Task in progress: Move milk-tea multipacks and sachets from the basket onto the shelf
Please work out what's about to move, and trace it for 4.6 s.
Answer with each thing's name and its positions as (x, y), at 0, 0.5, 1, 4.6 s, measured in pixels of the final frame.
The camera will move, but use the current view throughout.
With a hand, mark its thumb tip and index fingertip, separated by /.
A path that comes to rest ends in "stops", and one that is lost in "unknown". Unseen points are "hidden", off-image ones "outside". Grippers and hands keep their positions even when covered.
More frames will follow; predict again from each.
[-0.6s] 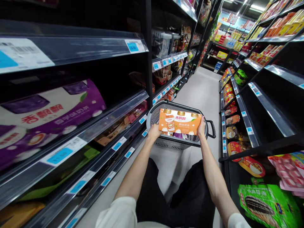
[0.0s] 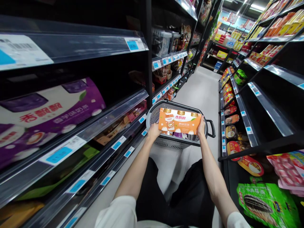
orange milk-tea multipack: (180, 122) (180, 121) (180, 121) (240, 148)

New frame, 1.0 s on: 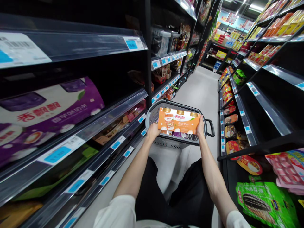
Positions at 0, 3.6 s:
orange milk-tea multipack: (180, 121) (238, 147)

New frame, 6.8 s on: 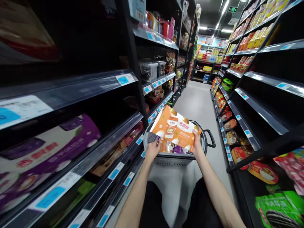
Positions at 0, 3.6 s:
orange milk-tea multipack: (176, 128) (170, 134)

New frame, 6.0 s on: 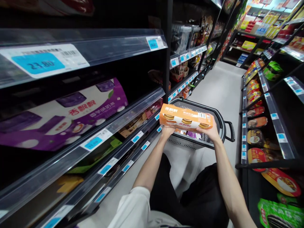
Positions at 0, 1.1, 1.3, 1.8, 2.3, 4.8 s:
orange milk-tea multipack: (186, 118) (188, 118) (188, 118) (188, 118) (186, 118) (181, 110)
left hand: (175, 125)/(175, 119) (175, 124)/(174, 125) (175, 124)/(174, 125) (175, 124)/(173, 125) (174, 124)/(173, 124) (180, 115)/(177, 111)
right hand: (197, 129)/(205, 114) (202, 118)/(203, 118) (202, 118)/(203, 118) (202, 118)/(202, 118) (201, 118)/(198, 119) (197, 126)/(200, 120)

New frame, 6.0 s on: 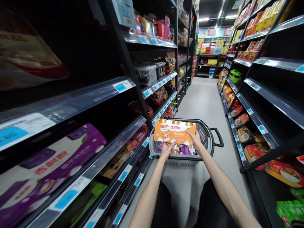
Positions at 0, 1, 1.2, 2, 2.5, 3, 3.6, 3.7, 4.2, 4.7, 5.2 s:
orange milk-tea multipack: (175, 132) (183, 131) (185, 131) (185, 131) (185, 131) (185, 131) (185, 131) (185, 131) (185, 131) (180, 131) (175, 130)
left hand: (176, 142)/(172, 138) (170, 138)/(166, 137) (169, 138)/(167, 137) (172, 139)/(168, 135) (171, 139)/(168, 135) (173, 140)/(169, 136) (172, 140)/(169, 135) (173, 140)/(169, 135) (172, 140)/(169, 135) (171, 140)/(169, 136) (186, 147)/(180, 137)
right hand: (187, 131)/(190, 129) (195, 130)/(197, 128) (196, 130)/(199, 127) (197, 130)/(199, 128) (197, 130)/(199, 128) (197, 130)/(199, 128) (197, 130)/(199, 128) (197, 130)/(199, 127) (197, 130)/(199, 127) (192, 131)/(196, 129) (187, 132)/(192, 129)

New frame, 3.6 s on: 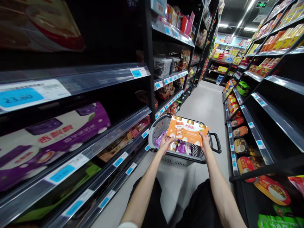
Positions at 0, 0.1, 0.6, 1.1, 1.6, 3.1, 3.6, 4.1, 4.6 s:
orange milk-tea multipack: (187, 130) (187, 131) (187, 130) (182, 129) (177, 128) (180, 131) (178, 131) (178, 133) (184, 133)
left hand: (174, 137)/(171, 132) (174, 137)/(171, 132) (174, 137)/(171, 132) (173, 137)/(170, 133) (186, 146)/(181, 135) (183, 142)/(178, 134) (164, 138)/(173, 135) (166, 138)/(172, 135) (176, 140)/(173, 134)
right hand: (200, 132)/(201, 130) (200, 132)/(201, 130) (200, 132)/(201, 130) (195, 132)/(198, 131) (190, 132)/(195, 130) (193, 134)/(197, 130) (190, 143)/(197, 129) (190, 146)/(194, 131) (196, 136)/(197, 130)

